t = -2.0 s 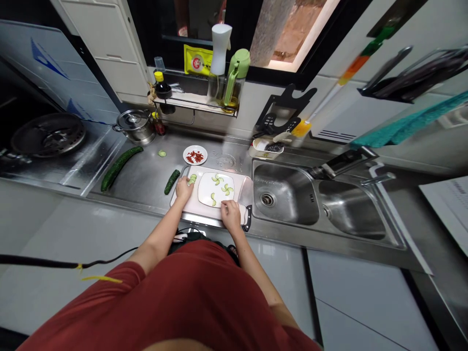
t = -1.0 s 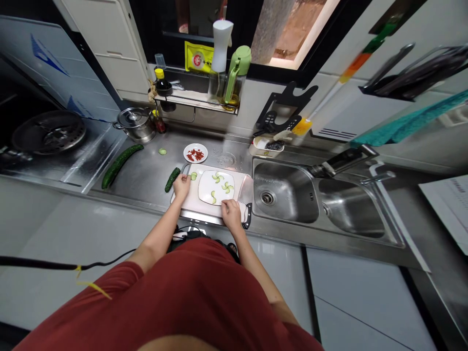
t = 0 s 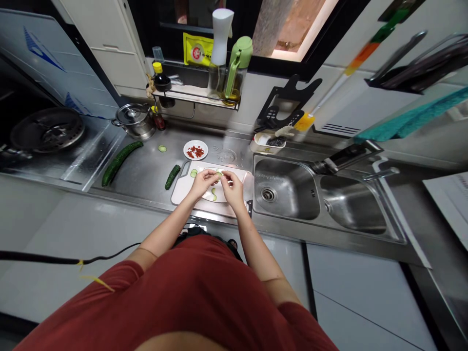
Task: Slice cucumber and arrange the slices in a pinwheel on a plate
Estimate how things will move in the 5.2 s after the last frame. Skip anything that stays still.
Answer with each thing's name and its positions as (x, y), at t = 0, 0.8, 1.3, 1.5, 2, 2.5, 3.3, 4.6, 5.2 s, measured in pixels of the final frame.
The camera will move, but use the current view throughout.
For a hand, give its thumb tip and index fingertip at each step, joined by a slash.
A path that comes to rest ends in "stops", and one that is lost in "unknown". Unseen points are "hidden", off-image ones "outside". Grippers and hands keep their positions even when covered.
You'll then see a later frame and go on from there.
thin cucumber slice: (220, 175) (220, 180) (220, 183) (220, 184) (219, 185) (216, 187) (214, 193) stops
left hand: (220, 176)/(217, 175) (220, 174)/(222, 188) (221, 184)/(216, 179) (221, 184)/(216, 179) (220, 186)/(216, 181) (217, 188)/(216, 181) (211, 195)/(211, 193) (210, 197)/(215, 196) unknown
right hand: (222, 177)/(221, 174) (224, 179)/(223, 181) (223, 184)/(221, 186) (222, 184)/(222, 186) (222, 187)/(221, 189) (219, 186)/(219, 187) (217, 193)/(216, 193) stops

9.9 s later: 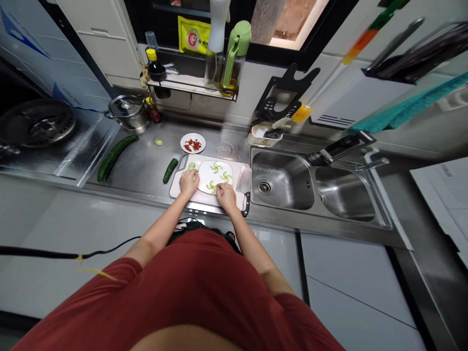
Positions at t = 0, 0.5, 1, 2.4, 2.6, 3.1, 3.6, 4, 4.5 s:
thin cucumber slice: (192, 167) (192, 167) (191, 166) (219, 179) (218, 182) (215, 181) (213, 180) (209, 170) (205, 172)
left hand: (197, 176)/(198, 171) (191, 171)/(191, 167) (190, 169)/(190, 167) (220, 181)/(218, 181) (215, 175)/(218, 181) (216, 181)/(215, 177) (212, 180)/(213, 173) (208, 171)/(209, 166) (204, 172)/(206, 168)
right hand: (219, 189)/(216, 187) (220, 190)/(217, 188) (221, 191)/(218, 190) (221, 181)/(218, 183) (221, 181)/(218, 182) (215, 184)/(214, 185) (214, 183)/(214, 186) (211, 175)/(210, 177) (208, 175)/(207, 178)

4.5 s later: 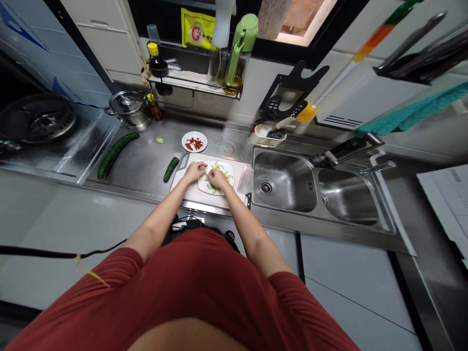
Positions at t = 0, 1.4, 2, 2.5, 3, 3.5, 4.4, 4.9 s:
right hand: (209, 174)/(208, 177) (209, 177)/(207, 175) (206, 178)/(207, 176) (208, 178)/(207, 176) (206, 178)/(206, 176) (206, 178)/(206, 175) (209, 178)/(208, 177) (225, 184)/(223, 182)

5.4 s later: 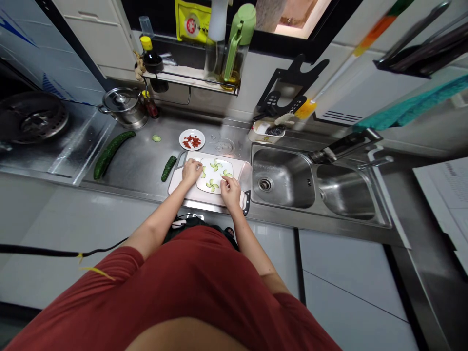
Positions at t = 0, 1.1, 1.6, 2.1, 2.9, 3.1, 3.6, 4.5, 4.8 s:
thin cucumber slice: hidden (192, 163) (193, 161) (218, 180) (219, 187) (218, 185) (209, 175) (203, 170) (203, 169)
left hand: (200, 167)/(202, 166) (191, 164)/(192, 160) (192, 161)/(191, 158) (219, 185)/(220, 179) (220, 182)/(220, 186) (218, 183)/(220, 182) (207, 177)/(208, 173) (202, 172)/(201, 169) (200, 172)/(201, 168)
right hand: (224, 181)/(221, 178) (226, 186)/(223, 183) (226, 186)/(223, 183) (221, 183)/(218, 182) (222, 184)/(219, 182) (221, 184)/(218, 181) (212, 176)/(210, 175) (207, 171)/(204, 171) (207, 170)/(205, 170)

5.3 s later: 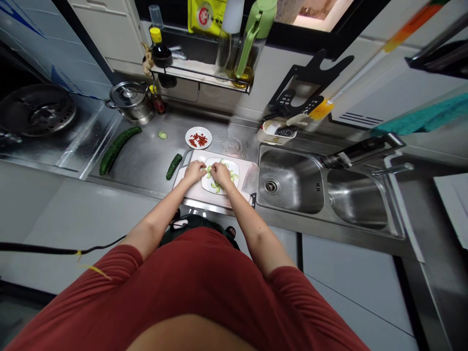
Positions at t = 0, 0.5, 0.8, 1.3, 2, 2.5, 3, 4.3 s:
left hand: (206, 171)/(206, 168) (206, 171)/(206, 168) (206, 171)/(207, 168) (207, 172)/(207, 170) (204, 174)/(210, 173) (205, 174)/(210, 175) (201, 169)/(207, 169) (190, 145)/(193, 144)
right hand: (213, 170)/(211, 169) (213, 169)/(212, 170) (213, 170)/(213, 170) (213, 170)/(213, 170) (215, 172)/(214, 171) (215, 172)/(214, 172) (221, 171)/(220, 170) (242, 190)/(239, 188)

